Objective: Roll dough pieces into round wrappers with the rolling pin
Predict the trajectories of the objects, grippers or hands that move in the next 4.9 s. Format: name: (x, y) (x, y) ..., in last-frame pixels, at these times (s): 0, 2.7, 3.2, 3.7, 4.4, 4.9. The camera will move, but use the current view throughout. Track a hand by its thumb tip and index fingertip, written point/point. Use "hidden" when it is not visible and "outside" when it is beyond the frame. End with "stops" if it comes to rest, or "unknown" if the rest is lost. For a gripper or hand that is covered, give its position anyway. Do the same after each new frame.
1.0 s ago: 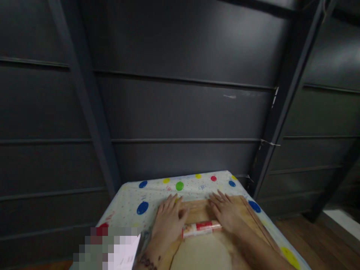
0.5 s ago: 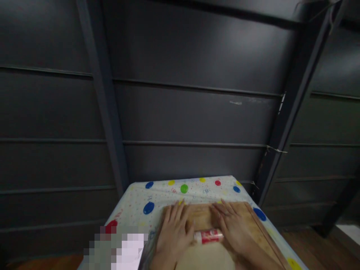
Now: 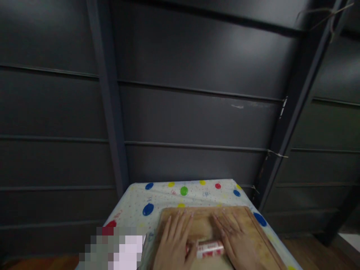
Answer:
wooden rolling pin with red and white label: (205, 250) hidden hidden hidden (208, 240) (205, 237)
flat round dough wrapper: (208, 265) (205, 263) (212, 218) (204, 245) stops
left hand: (192, 241)/(192, 218) (221, 243)/(218, 243) (205, 203)/(201, 212) (179, 222)/(176, 227) (194, 220)/(193, 213) (194, 213)/(193, 209)

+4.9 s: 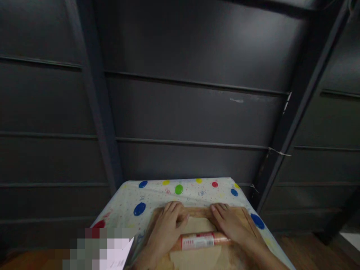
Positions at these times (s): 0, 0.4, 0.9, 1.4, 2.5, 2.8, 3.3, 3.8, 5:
wooden rolling pin with red and white label: (197, 241) (196, 242) (197, 250) (195, 240) (195, 255) (194, 260) (195, 234) (195, 240) (192, 229)
left hand: (186, 215)/(186, 211) (188, 215)/(184, 205) (177, 235)/(189, 216) (183, 218)/(182, 197) (175, 232)/(188, 211) (175, 239)/(189, 217) (180, 205)/(180, 191) (180, 205)/(179, 195) (192, 213)/(190, 201)
right hand: (215, 214)/(209, 211) (213, 221)/(207, 212) (215, 230)/(208, 215) (215, 219)/(208, 207) (212, 238)/(202, 221) (212, 244)/(202, 225) (207, 210)/(205, 197) (213, 221)/(205, 214) (207, 218)/(197, 211)

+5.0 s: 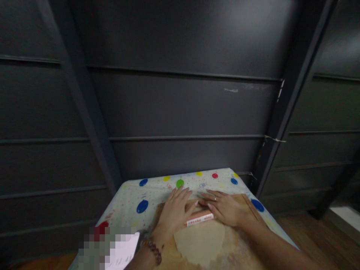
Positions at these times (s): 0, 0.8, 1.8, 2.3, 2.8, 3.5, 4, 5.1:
wooden rolling pin with red and white label: (196, 220) (192, 210) (192, 211) (201, 229) (200, 232) (199, 222) stops
left hand: (195, 205)/(192, 194) (185, 183)/(181, 185) (187, 187)/(184, 182) (195, 237)/(196, 217) (194, 219)/(194, 205) (196, 201)/(191, 190) (193, 203)/(192, 192) (193, 203)/(189, 190)
right hand: (209, 208)/(199, 203) (204, 191)/(198, 190) (206, 192)/(203, 186) (220, 228)/(210, 212) (212, 220)/(204, 206) (203, 200)/(197, 194) (203, 201)/(197, 193) (202, 203)/(195, 197)

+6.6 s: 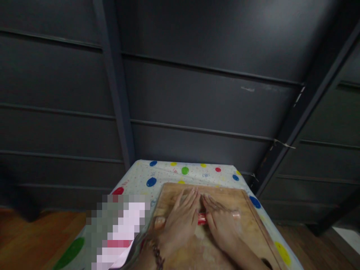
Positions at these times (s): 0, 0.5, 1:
left hand: (195, 209)/(201, 194) (201, 219)/(202, 205) (204, 222)/(205, 208)

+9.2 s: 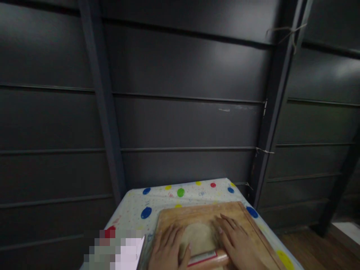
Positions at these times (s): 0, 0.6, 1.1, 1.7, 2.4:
wooden rolling pin with red and white label: (201, 261) (199, 255) (201, 244) (196, 239) (196, 250)
left hand: (187, 248)/(186, 230) (176, 240)/(184, 229) (180, 222)/(180, 224) (178, 213)/(176, 217) (178, 233)/(178, 224)
right hand: (221, 233)/(215, 221) (220, 222)/(217, 218) (221, 211)/(221, 210) (218, 202)/(217, 205) (221, 223)/(217, 220)

